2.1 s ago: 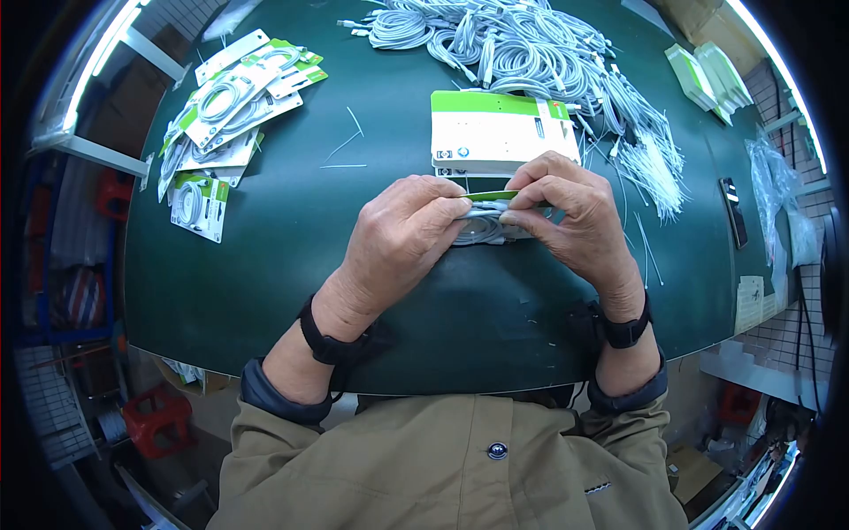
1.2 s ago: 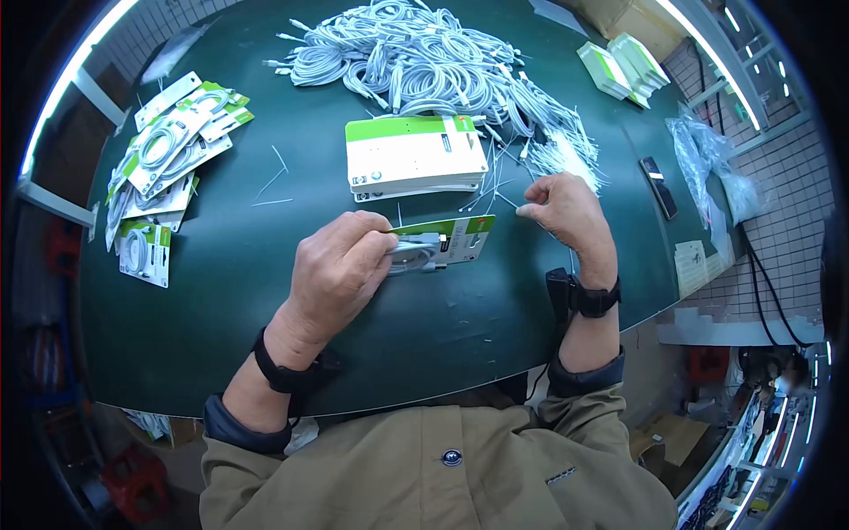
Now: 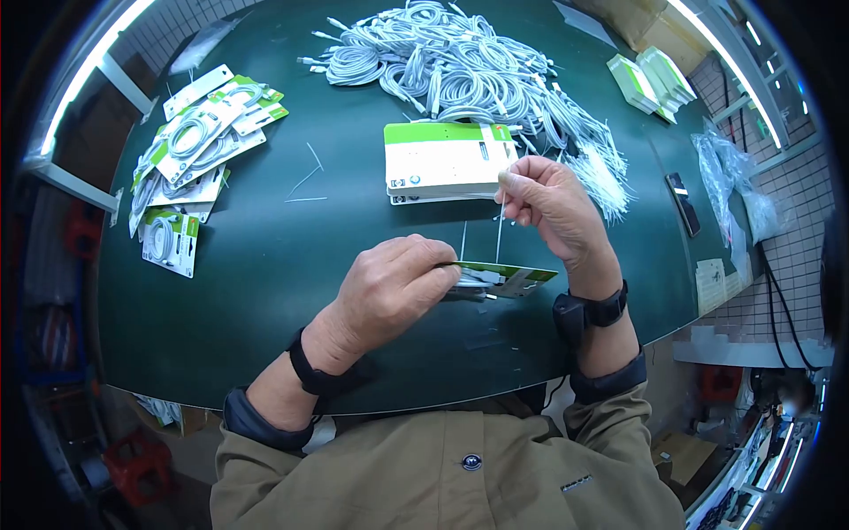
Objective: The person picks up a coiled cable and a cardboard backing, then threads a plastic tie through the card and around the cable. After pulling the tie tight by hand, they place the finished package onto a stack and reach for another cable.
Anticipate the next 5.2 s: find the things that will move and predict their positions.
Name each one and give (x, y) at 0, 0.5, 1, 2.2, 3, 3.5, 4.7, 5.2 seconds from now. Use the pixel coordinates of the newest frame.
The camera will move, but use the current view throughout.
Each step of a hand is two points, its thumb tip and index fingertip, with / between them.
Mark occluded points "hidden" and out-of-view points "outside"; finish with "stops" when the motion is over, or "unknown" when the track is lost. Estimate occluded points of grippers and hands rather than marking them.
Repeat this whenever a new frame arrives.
green and white backing card with coiled cable: (486, 280) (486, 287) (489, 284) (490, 282) (491, 287) (463, 290) (445, 275) (439, 274)
white plastic zip tie: (500, 223) (480, 228) (477, 230) (477, 277) (477, 291) (442, 223) (417, 210) (411, 206)
left hand: (446, 279)/(450, 273) (452, 290)/(456, 283) (445, 287)/(454, 280) (447, 285)/(458, 277) (454, 284)/(460, 283) (434, 276)/(440, 266) (425, 255)/(429, 241) (416, 255)/(423, 240)
right hand: (503, 175)/(501, 182) (474, 198)/(476, 214) (475, 199)/(474, 215) (471, 232)/(470, 237) (470, 257)/(468, 258) (476, 236)/(470, 222) (458, 264)/(429, 214) (446, 249)/(423, 200)

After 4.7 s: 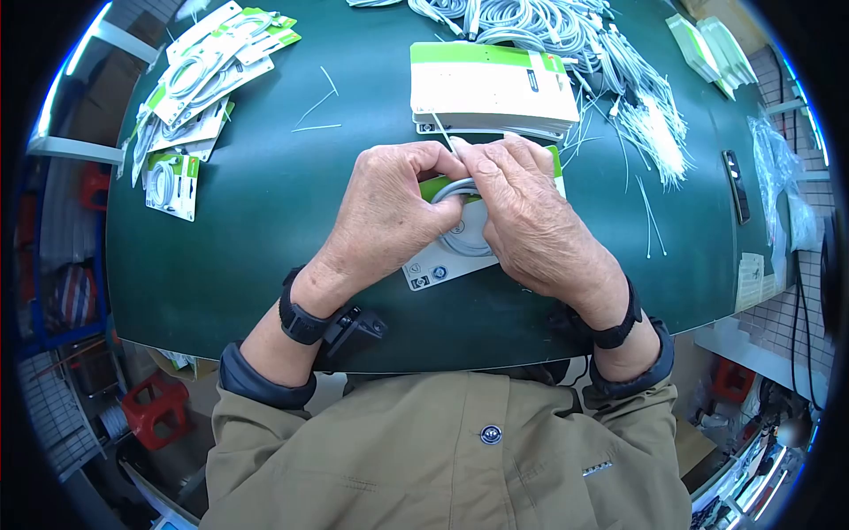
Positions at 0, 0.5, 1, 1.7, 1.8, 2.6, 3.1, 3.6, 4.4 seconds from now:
green and white backing card with coiled cable: (478, 223) (470, 221) (475, 238) (479, 243) (479, 243) (484, 248) (482, 245) (476, 239) (461, 235)
white plastic zip tie: (447, 140) (439, 135) (466, 159) (480, 170) (480, 170) (487, 167) (491, 165) (477, 202) (467, 196)
left hand: (454, 196)/(460, 179) (444, 196)/(453, 178) (459, 207)/(456, 199) (462, 215)/(460, 207) (461, 216)/(459, 206) (465, 223)/(468, 210) (462, 219)/(467, 203) (458, 210)/(472, 195) (442, 203)/(458, 191)
right hand: (494, 210)/(462, 146) (480, 192)/(455, 128) (461, 188)/(466, 172) (475, 172)/(485, 168) (475, 171)/(485, 167) (479, 160)/(491, 159) (479, 168)/(474, 149) (501, 220)/(477, 207) (484, 216)/(463, 203)

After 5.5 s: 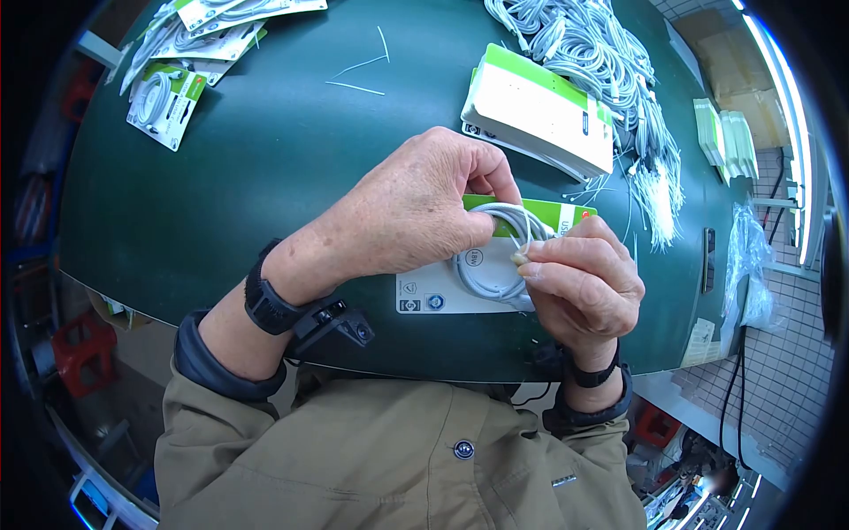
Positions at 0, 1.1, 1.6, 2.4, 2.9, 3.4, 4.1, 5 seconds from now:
green and white backing card with coiled cable: (492, 256) (503, 253) (540, 254) (544, 278) (544, 281) (546, 281) (528, 198) (531, 198)
white plastic zip tie: (525, 232) (522, 222) (518, 216) (524, 217) (527, 217) (532, 211) hidden hidden
left hand: (481, 221)/(501, 214) (491, 222)/(508, 214) (511, 224)/(529, 209) (491, 250)/(549, 232) (514, 275)/(541, 255) (518, 262)/(538, 254) (495, 192)/(504, 166) (494, 196)/(508, 177)
right hand: (518, 267)/(526, 267) (530, 248)/(535, 242) (563, 229)/(548, 192) (545, 217)/(553, 214) (542, 212)/(548, 212) (549, 211)/(557, 211) (600, 191)/(616, 176) (540, 201)/(547, 186)

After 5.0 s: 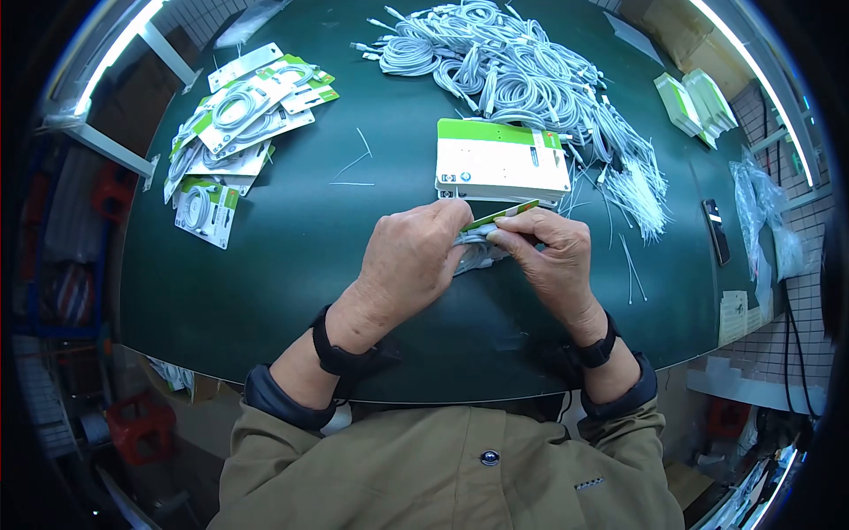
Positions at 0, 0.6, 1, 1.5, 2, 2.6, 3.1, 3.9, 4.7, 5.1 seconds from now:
green and white backing card with coiled cable: (487, 236) (477, 187) (496, 196) (517, 191) (501, 198) (518, 193) (531, 193) (539, 192) (524, 201) (521, 199)
left hand: (459, 242)/(462, 226) (452, 206)/(425, 136) (478, 209)/(483, 152) (524, 193)/(524, 148) (508, 195)/(505, 162) (513, 197)/(486, 146) (534, 257)/(543, 223) (547, 259)/(559, 223) (509, 197)/(533, 175) (504, 193)/(525, 161)
right hand: (496, 236)/(497, 222) (510, 211)/(554, 160) (519, 210)/(489, 198) (582, 198)/(504, 173) (570, 186)/(488, 165) (585, 173)/(494, 154) (594, 178)/(518, 152) (604, 176)/(518, 144) (583, 186)/(504, 165) (578, 178)/(500, 161)

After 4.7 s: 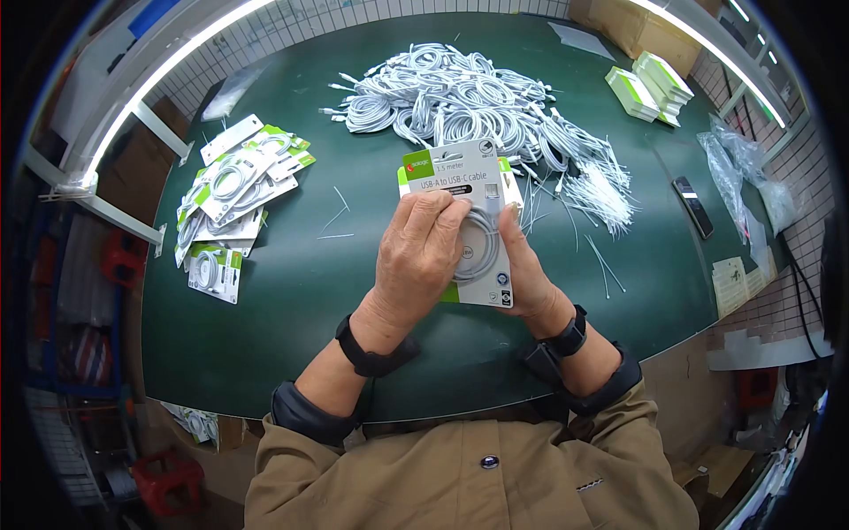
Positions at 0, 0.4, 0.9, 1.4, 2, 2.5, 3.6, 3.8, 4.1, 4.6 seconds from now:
green and white backing card with coiled cable: (464, 225) (462, 224) (441, 227) (444, 233) (445, 232) (449, 231) (470, 214) (472, 216) (473, 218) (471, 229)
left hand: (451, 225)/(462, 202) (445, 222)/(452, 193) (431, 227)/(430, 200) (440, 229)/(433, 212) (439, 228)/(432, 214) (441, 234)/(435, 215) (448, 233)/(452, 217) (451, 244)/(463, 235) (462, 255)/(445, 233) (468, 281)/(477, 271)
right hand: (512, 200)/(447, 198) (509, 195)/(446, 196) (469, 215)/(464, 186) (454, 234)/(455, 209) (455, 231)/(461, 218) (461, 227)/(473, 221) (476, 214)/(487, 201) (479, 211)/(489, 201) (479, 208)/(489, 201) (475, 215)/(479, 208)

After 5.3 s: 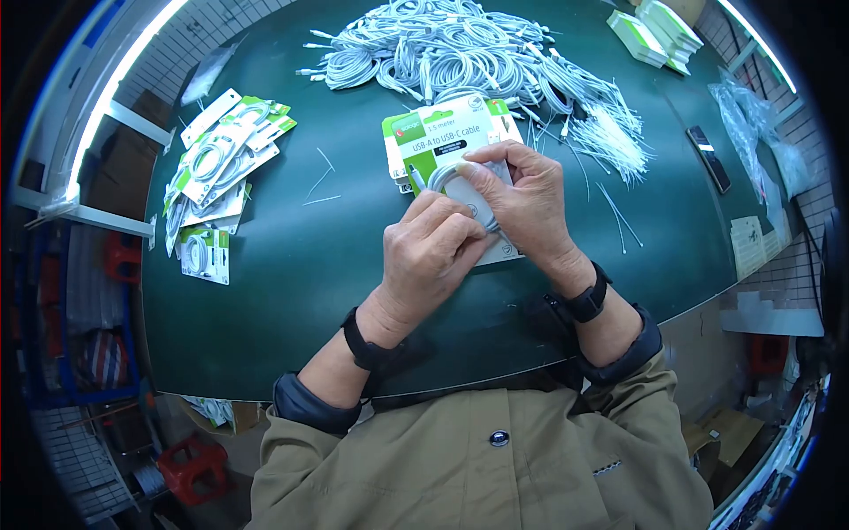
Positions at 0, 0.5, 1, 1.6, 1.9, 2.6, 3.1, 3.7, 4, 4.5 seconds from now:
green and white backing card with coiled cable: (464, 184) (483, 156) (465, 155) (423, 190) (422, 188) (399, 165) (393, 164) (412, 172) (419, 177) (429, 205)
white plastic zip tie: hidden hidden hidden hidden hidden hidden (524, 192) (521, 179) (524, 180) (556, 130)
left hand: (485, 237)/(474, 234) (452, 202)/(419, 172) (453, 197)/(453, 184) (420, 199)/(386, 138) (412, 177)/(382, 142) (393, 175)/(382, 155) (389, 171)/(375, 153) (407, 186)/(396, 170) (414, 190)/(402, 173) (420, 207)/(425, 195)
right hand: (464, 170)/(467, 161) (491, 147)/(499, 136) (483, 153)/(495, 136) (453, 205)/(434, 159) (451, 194)/(449, 156) (507, 153)/(506, 145) (534, 185)/(532, 166) (530, 179)/(531, 171) (532, 177)/(533, 172) (553, 136)/(554, 132)

